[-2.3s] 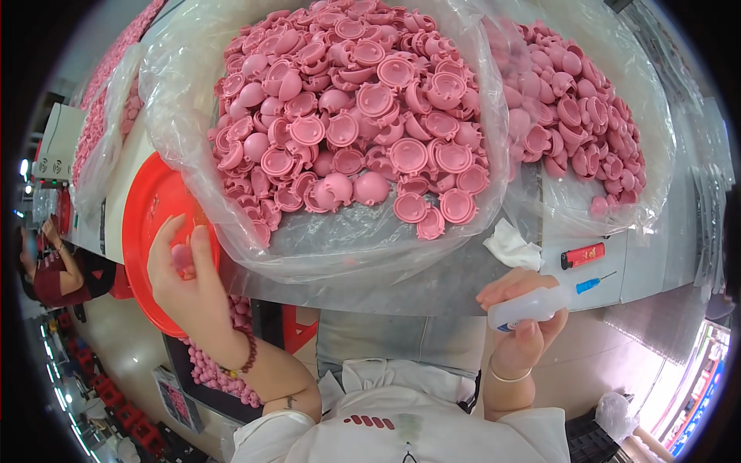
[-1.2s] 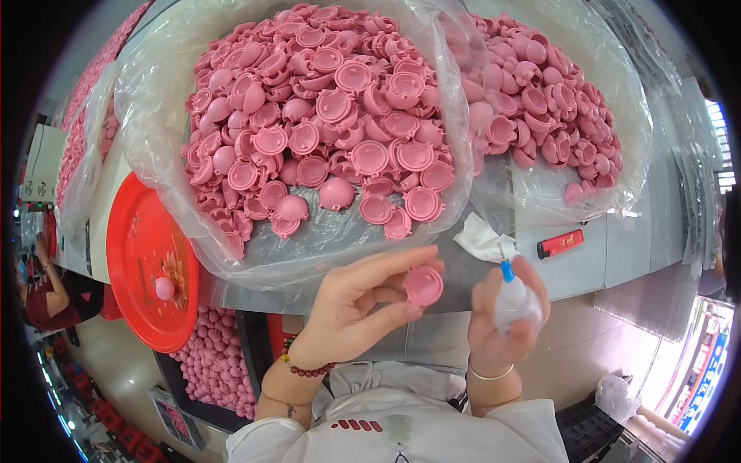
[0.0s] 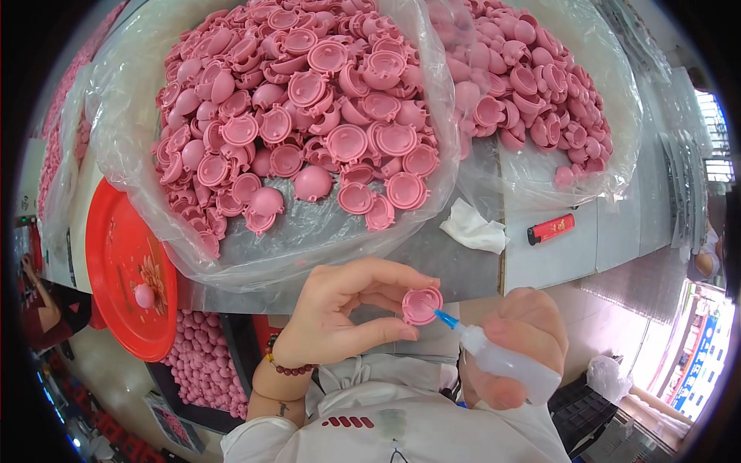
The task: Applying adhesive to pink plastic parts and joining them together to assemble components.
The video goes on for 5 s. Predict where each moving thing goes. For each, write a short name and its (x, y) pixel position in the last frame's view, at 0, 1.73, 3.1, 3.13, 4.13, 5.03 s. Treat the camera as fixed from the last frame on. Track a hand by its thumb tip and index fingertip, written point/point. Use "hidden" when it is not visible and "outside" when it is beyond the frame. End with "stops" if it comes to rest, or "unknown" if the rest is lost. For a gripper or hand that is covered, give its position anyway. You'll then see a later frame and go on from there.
glue bottle with blue nozzle: (509, 366) (612, 227) stops
pink plastic half shell: (421, 304) (390, 298) (383, 273) (383, 273) (406, 285) (400, 312)
pink plastic dome cap: hidden hidden (443, 262) (445, 261) (421, 284) (404, 310)
left hand: (418, 340)/(418, 283) (381, 330)/(389, 268) (368, 302)/(383, 238) (368, 302)/(382, 238) (399, 313)/(404, 257) (411, 345)/(410, 290)
right hand: (494, 416)/(487, 323) (544, 162)/(543, 123) (461, 268)/(460, 266) (463, 269)/(462, 265) (422, 301)/(433, 274) (386, 360)/(403, 255)

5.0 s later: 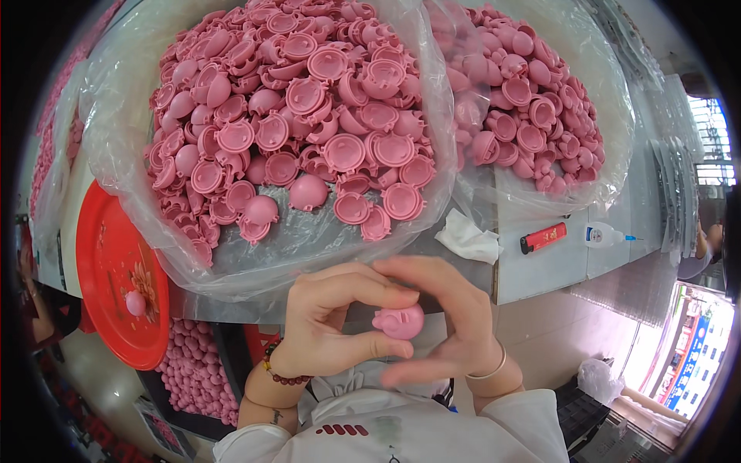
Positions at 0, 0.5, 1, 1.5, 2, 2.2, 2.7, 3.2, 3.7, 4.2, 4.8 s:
glue bottle with blue nozzle: (602, 235) (602, 235) (602, 235) (602, 235) (605, 235) (612, 244) (545, 335) (478, 314) (508, 366) (500, 364) (519, 360)
pink plastic half shell: (397, 323) (399, 325) (424, 345) (368, 336) (143, 286) (152, 284) stops
pink plastic dome cap: (402, 321) (402, 324) (426, 345) (370, 336) (143, 286) (152, 284) stops
pink plastic half shell: (261, 210) (261, 210) (261, 210) (261, 210) (261, 210) (261, 210) (357, 291) (407, 313) (414, 307) stops
left hand: (407, 354)/(406, 301) (405, 357)/(405, 303) (359, 324)/(411, 313) (385, 383)/(373, 326) (156, 279)/(137, 265) (256, 256)/(249, 243) (370, 315)/(340, 298) (413, 353)/(408, 285) stops
right hand: (383, 370)/(400, 266) (381, 372)/(399, 274) (391, 363)/(422, 317) (439, 349)/(469, 316) (601, 236)/(612, 228) (603, 238)/(606, 229) (548, 352)/(522, 322) (476, 346)/(446, 287) (466, 417)/(478, 337) (474, 420)/(472, 328) (470, 397)/(492, 322)

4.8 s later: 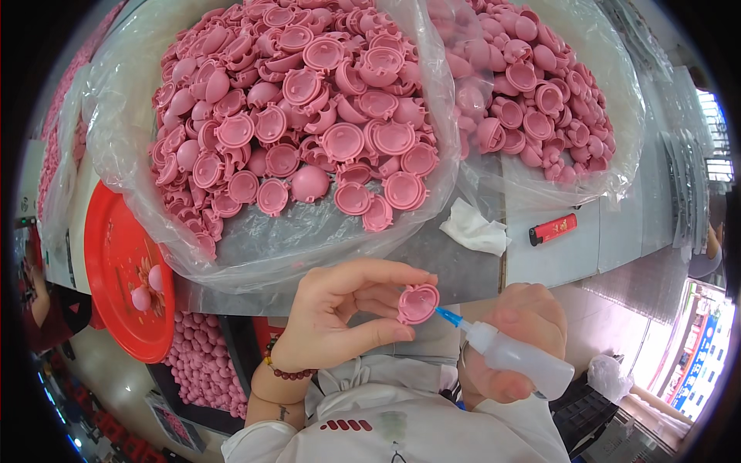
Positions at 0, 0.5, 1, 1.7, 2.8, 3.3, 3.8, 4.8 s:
glue bottle with blue nozzle: (519, 359) (513, 360) (518, 351) (618, 228) stops
pink plastic half shell: (418, 303) (408, 297) (409, 299) (392, 290) (388, 291) (380, 279) (406, 307) (395, 306)
pink plastic dome cap: hidden hidden hidden hidden hidden (417, 272) (420, 303) (396, 305)
left hand: (417, 342)/(411, 274) (411, 339)/(395, 270) (410, 337)/(396, 264) (379, 324)/(387, 252) (374, 320)/(376, 249) (377, 328)/(367, 247) (407, 334)/(403, 276) (418, 347)/(407, 281)
right hand: (471, 395)/(495, 316) (481, 386)/(489, 317) (473, 374)/(490, 307) (620, 229)/(645, 235) (450, 289)/(421, 264) (423, 294)/(435, 257) (411, 354)/(432, 277) (409, 333)/(414, 319)

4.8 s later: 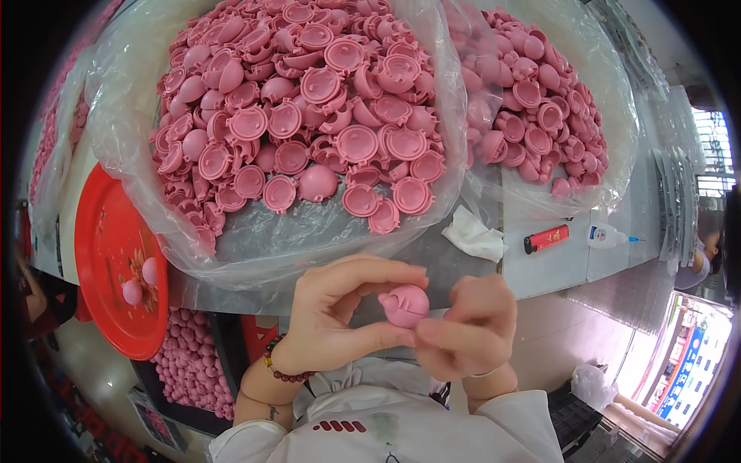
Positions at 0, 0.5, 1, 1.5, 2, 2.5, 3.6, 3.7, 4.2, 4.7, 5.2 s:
glue bottle with blue nozzle: (606, 236) (606, 236) (606, 236) (606, 236) (606, 236) (617, 264) (558, 356) (533, 369) (523, 368) (536, 354) (534, 356)
pink plastic half shell: (404, 306) (403, 314) (404, 345) (419, 339) (131, 274) (119, 276) stops
pink plastic dome cap: (406, 304) (405, 314) (407, 345) (421, 339) (131, 274) (119, 276) stops
pink plastic half shell: (279, 193) (279, 193) (279, 193) (279, 193) (279, 193) (276, 187) (428, 301) (423, 302) (430, 302) (431, 304) (422, 298)
left hand: (420, 347)/(411, 283) (412, 344)/(405, 298) (406, 366)/(418, 330) (396, 326)/(421, 310) (148, 274)/(126, 258) (295, 233)/(285, 208) (418, 328)/(417, 262) (416, 331)/(415, 269) (423, 339)/(418, 275) (418, 337)/(426, 277) (420, 339)/(407, 274)
right hand: (408, 334)/(418, 320) (382, 372)/(396, 270) (394, 369)/(419, 312) (391, 378)/(424, 317) (620, 263)/(639, 264) (613, 258)/(607, 247) (528, 411)/(525, 325) (482, 416)/(504, 333) (455, 401)/(489, 327) (481, 392)/(503, 315) (499, 381)/(501, 321)

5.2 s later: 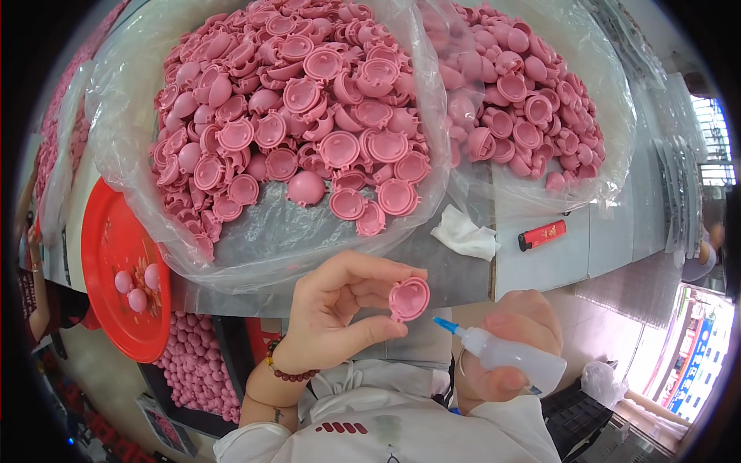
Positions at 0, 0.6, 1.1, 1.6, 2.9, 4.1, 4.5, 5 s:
glue bottle with blue nozzle: (514, 358) (521, 346) (614, 239) (608, 232) stops
pink plastic half shell: (409, 299) (413, 304) (404, 305) (399, 295) (412, 295) (392, 327) (408, 328) (345, 336)
pink plastic dome cap: hidden hidden hidden hidden (448, 313) (395, 326) (410, 328) (347, 336)
left hand: (408, 339)/(395, 275) (410, 339)/(402, 273) (389, 328)/(407, 267) (385, 325)/(396, 259) (406, 328)/(404, 263) (404, 367)/(394, 314) (368, 322)/(416, 300) (353, 354)/(353, 304)
right hand: (485, 382)/(489, 321) (498, 373)/(497, 301) (611, 238)/(627, 234) (577, 209)/(602, 196) (451, 308)/(463, 279) (377, 375)/(395, 282) (380, 373)/(396, 310) (492, 357)/(526, 287)

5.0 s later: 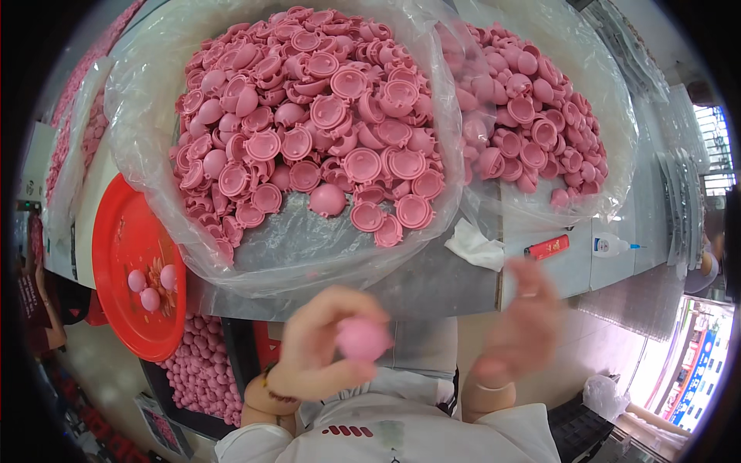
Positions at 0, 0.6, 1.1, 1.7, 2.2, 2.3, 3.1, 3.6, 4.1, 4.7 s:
glue bottle with blue nozzle: (609, 245) (611, 247) (596, 293) (575, 304) (497, 302) (473, 291) (518, 281) (508, 282) (483, 309) (485, 301)
pink plastic half shell: (362, 339) (116, 208) stops
pink plastic dome cap: (365, 339) (116, 208) stops
pink plastic half shell: (326, 199) (326, 199) (331, 235) (327, 231) (437, 383) hidden hidden hidden hidden hidden
pink plastic half shell: hidden hidden hidden hidden (292, 229) (292, 229) (292, 229) (300, 225) (426, 292) (431, 314)
left hand: (370, 357)/(371, 310) (316, 254)/(319, 221) (315, 232)/(316, 207) (327, 244)/(327, 211) (396, 281)/(393, 274) (384, 305)/(382, 297) (337, 249)/(329, 231) (306, 238)/(301, 218) (427, 314)/(439, 267) (429, 337)/(442, 288)
right hand: (500, 361)/(531, 295) (608, 243)/(609, 238) (601, 296)/(600, 273) (575, 312)/(578, 277) (522, 321)/(498, 246) (498, 313)/(477, 239) (544, 297)/(520, 233) (514, 298)/(503, 243) (488, 337)/(475, 271) (493, 331)/(488, 264)

